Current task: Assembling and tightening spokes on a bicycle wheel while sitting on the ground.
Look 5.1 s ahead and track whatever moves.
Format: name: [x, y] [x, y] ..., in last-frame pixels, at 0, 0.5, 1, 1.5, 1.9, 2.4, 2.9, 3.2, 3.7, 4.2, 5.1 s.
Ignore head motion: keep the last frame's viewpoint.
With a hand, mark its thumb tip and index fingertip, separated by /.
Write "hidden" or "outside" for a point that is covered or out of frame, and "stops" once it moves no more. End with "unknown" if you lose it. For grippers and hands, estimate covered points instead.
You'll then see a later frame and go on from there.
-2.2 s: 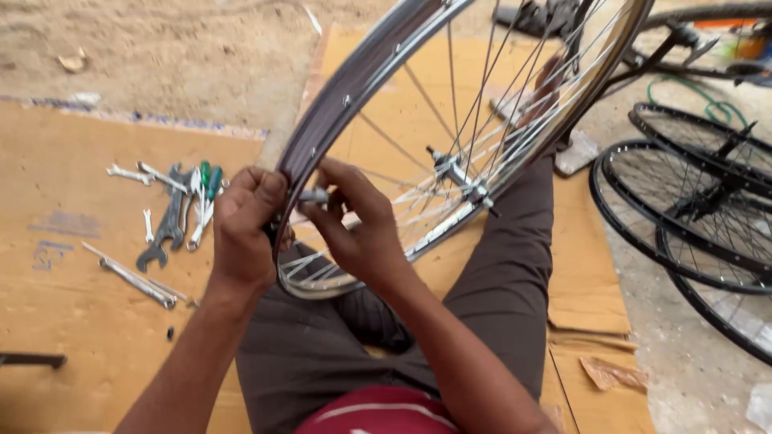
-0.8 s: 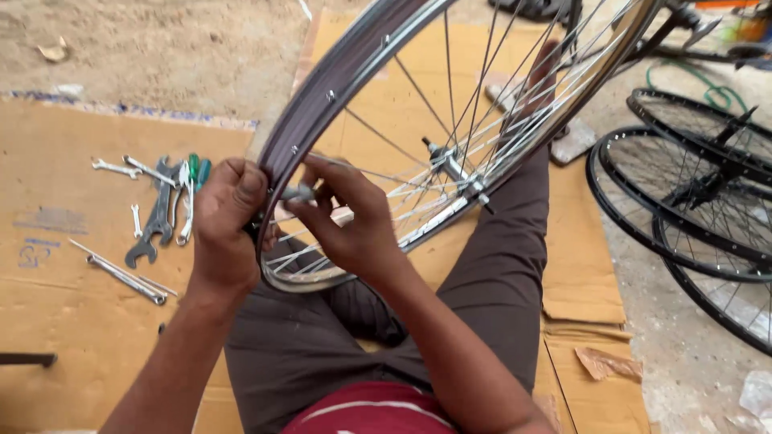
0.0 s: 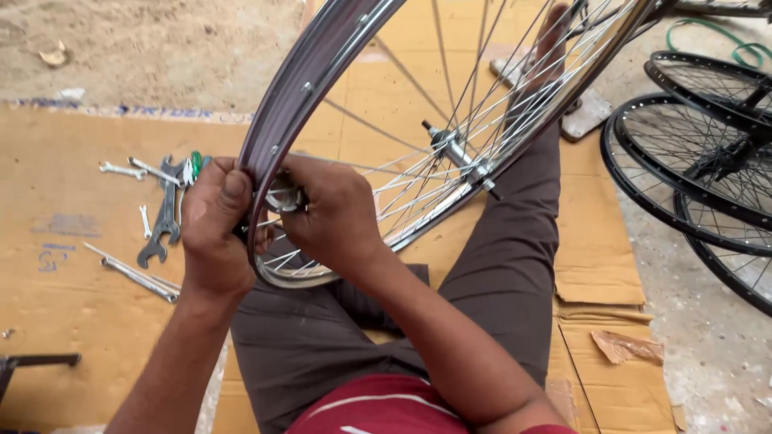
silver spoked bicycle wheel: [458, 157] [449, 154] [441, 144] [437, 159] [439, 160] [444, 157] [434, 158] [419, 154] [404, 134] [395, 149] [364, 158]
ring-shaped metal spoke key: [283, 198] [271, 190] [299, 183] [270, 220] [268, 214] [283, 219] [275, 219] [318, 228] hidden hidden [270, 201]
left hand: [227, 174]/[251, 178] [213, 172]/[244, 173] [232, 213]/[252, 203] [236, 205]/[239, 194] [237, 198]/[232, 201] [245, 199]/[240, 203] [238, 206]/[241, 202] [268, 250]/[289, 232] [302, 249]/[316, 225] [289, 249]/[313, 220] [255, 221]/[245, 188]
right hand: [273, 205]/[273, 166] [279, 221]/[277, 185] [290, 209]/[299, 188] [273, 219]/[268, 210] [274, 230]/[265, 205] [280, 219]/[277, 188] [276, 221]/[267, 198] [298, 217]/[291, 209] [321, 206]/[321, 200] [348, 170]/[349, 166] [270, 217]/[276, 185]

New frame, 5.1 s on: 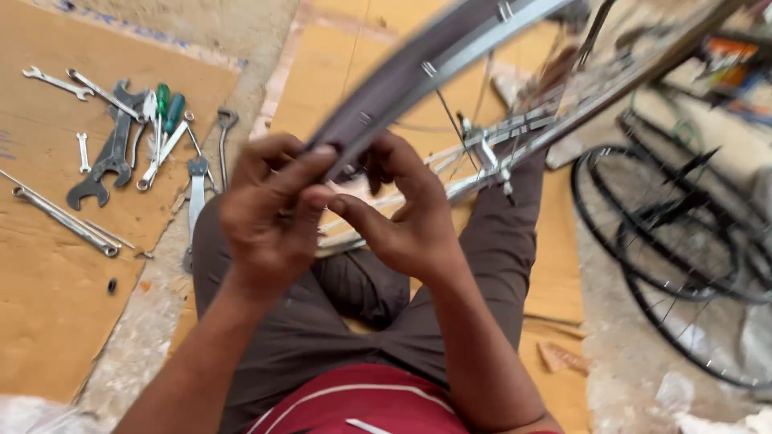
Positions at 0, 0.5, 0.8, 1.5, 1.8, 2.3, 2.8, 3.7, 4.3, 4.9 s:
silver spoked bicycle wheel: [487, 157] [513, 149] [515, 141] [510, 150] [512, 153] [512, 154] [508, 152] [507, 157] [513, 154] [498, 150]
ring-shaped metal spoke key: [347, 172] [348, 163] [348, 156] [343, 173] [344, 170] [335, 165] [341, 169] [346, 159] [323, 163] [318, 171]
left hand: [339, 193]/[334, 153] [316, 193]/[320, 156] [317, 188]/[318, 147] [310, 196]/[308, 151] [309, 189]/[309, 148] [313, 190]/[312, 149] [316, 191]/[315, 149] [313, 183]/[316, 143] [305, 190]/[309, 143] [287, 188]/[286, 138]
right hand: [343, 189]/[357, 155] [342, 189]/[362, 147] [348, 189]/[364, 152] [329, 180]/[342, 141] [332, 181]/[343, 138] [339, 166]/[348, 132] [331, 172]/[345, 142] [330, 195]/[350, 150] [335, 161]/[330, 139] [309, 174]/[318, 140]

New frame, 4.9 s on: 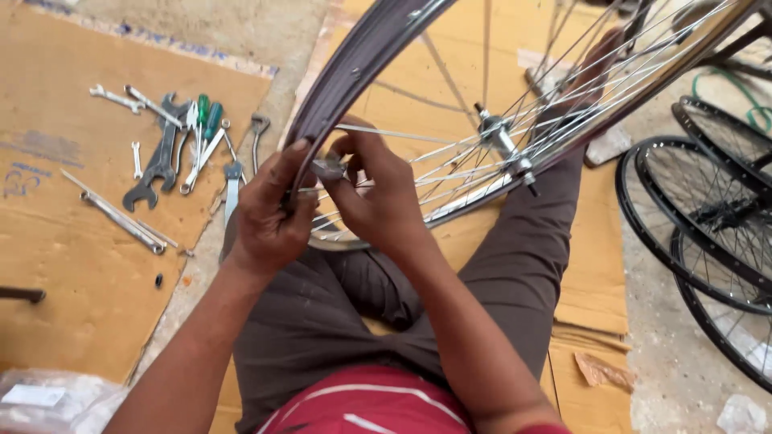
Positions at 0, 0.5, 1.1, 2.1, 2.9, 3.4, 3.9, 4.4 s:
silver spoked bicycle wheel: [504, 145] [489, 151] [487, 146] [496, 152] [497, 144] [493, 132] [487, 141] [481, 139]
ring-shaped metal spoke key: [328, 169] [327, 181] [330, 171] [328, 180] [323, 174] [367, 162] [318, 174] [343, 178]
left hand: [303, 187]/[298, 138] [308, 199]/[305, 154] [309, 204]/[304, 159] [306, 203]/[301, 158] [304, 197]/[298, 149] [321, 199]/[298, 142] [301, 194]/[285, 143] [314, 200]/[313, 150]
right hand: [320, 172]/[327, 140] [328, 190]/[333, 163] [327, 192]/[332, 163] [319, 195]/[328, 167] [324, 182]/[330, 160] [368, 176]/[380, 156] [324, 177]/[327, 153] [330, 178]/[336, 156]

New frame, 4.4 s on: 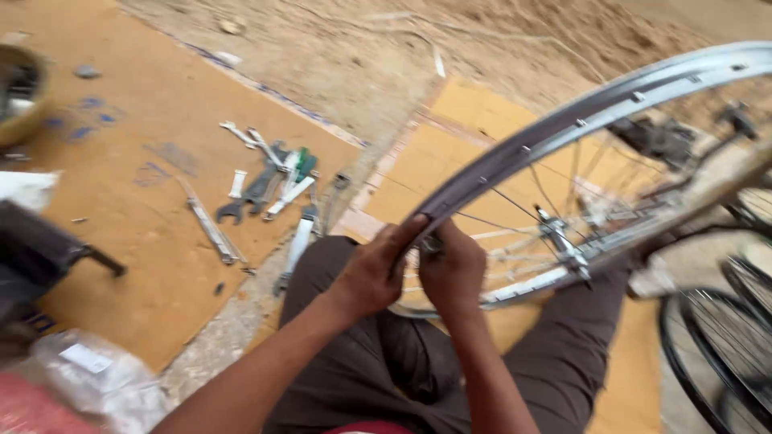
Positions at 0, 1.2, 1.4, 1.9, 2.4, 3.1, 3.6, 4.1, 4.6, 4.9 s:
silver spoked bicycle wheel: [562, 244] [562, 239] [558, 244] [566, 237] [565, 247] [570, 246] [575, 245] stops
ring-shaped metal spoke key: [429, 245] [412, 245] [411, 247] [410, 242] [417, 250] [426, 248] [421, 249] [428, 249] [423, 246] [413, 239]
left hand: [400, 257]/[418, 217] [389, 260]/[393, 216] [390, 260]/[396, 216] [390, 260]/[397, 219] [390, 259]/[399, 221] [399, 261]/[409, 220] [402, 258]/[414, 219] [402, 260]/[415, 222] [395, 261]/[404, 222] [388, 259]/[398, 222]
right hand: [419, 242]/[430, 226] [406, 256]/[420, 233] [404, 262]/[423, 230] [413, 251]/[424, 220] [409, 264]/[425, 236] [424, 257]/[436, 235] [419, 249]/[423, 225] [421, 247]/[438, 221] [420, 268]/[434, 233] [407, 261]/[421, 231]

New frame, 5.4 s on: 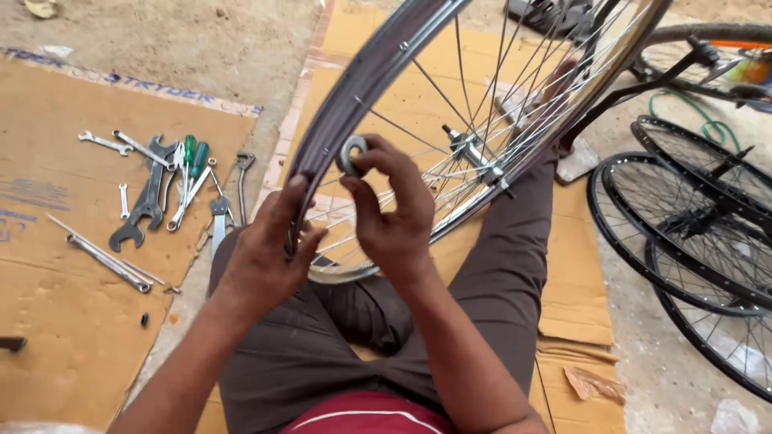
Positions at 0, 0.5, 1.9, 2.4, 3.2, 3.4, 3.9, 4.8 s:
silver spoked bicycle wheel: [476, 159] [460, 160] [454, 157] [458, 165] stops
ring-shaped metal spoke key: [353, 156] [307, 182] [304, 183] [302, 181] [304, 186] [303, 183] [303, 172] [303, 188]
left hand: [318, 225]/[291, 165] [283, 214]/[273, 157] [280, 217]/[276, 157] [279, 215]/[275, 154] [280, 216]/[279, 157] stops
right hand: [350, 173]/[364, 152] [321, 180]/[316, 150] [306, 182]/[303, 155] [301, 201]/[309, 158] [300, 187]/[300, 162] [301, 196]/[305, 169] [308, 188]/[308, 167] [305, 187]/[297, 160]

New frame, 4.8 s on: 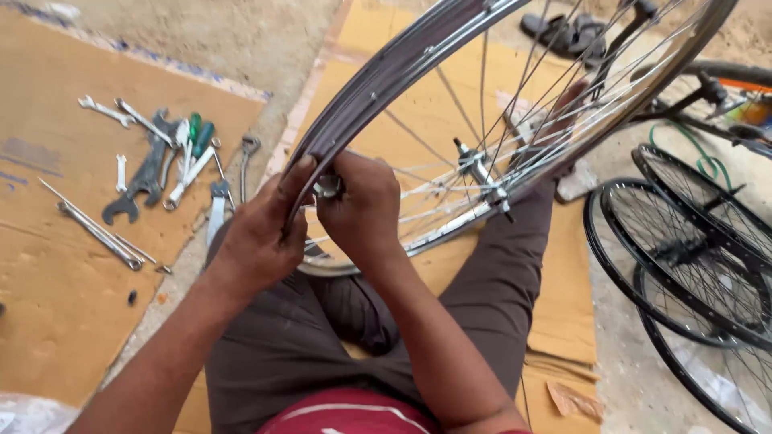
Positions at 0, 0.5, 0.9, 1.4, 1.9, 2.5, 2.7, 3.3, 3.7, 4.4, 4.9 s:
silver spoked bicycle wheel: [481, 177] [482, 172] [481, 171] [478, 172] [484, 186] [482, 184] [483, 183] [479, 182] [475, 178] [497, 177] [508, 175]
ring-shaped metal spoke key: [327, 186] [314, 188] [322, 185] [323, 184] [337, 174] [338, 174] [336, 175] [332, 176] [330, 166] [331, 164] [384, 163]
left hand: [301, 215]/[306, 157] [296, 209]/[295, 151] [301, 214]/[299, 150] [315, 203]/[315, 147] [311, 208]/[319, 154] [306, 210]/[319, 156] [306, 209]/[317, 155] [306, 209]/[315, 156] [295, 203]/[309, 150] [310, 193]/[317, 134] [342, 233]/[332, 179]
right hand: [328, 185]/[324, 157] [306, 198]/[313, 176] [327, 191]/[325, 159] [336, 183]/[338, 154] [344, 179]/[359, 164] [353, 176]/[356, 158] [352, 174]/[353, 157] [348, 176]/[349, 158] [342, 166]/[333, 142] [326, 204]/[342, 166] [384, 165]/[395, 143]

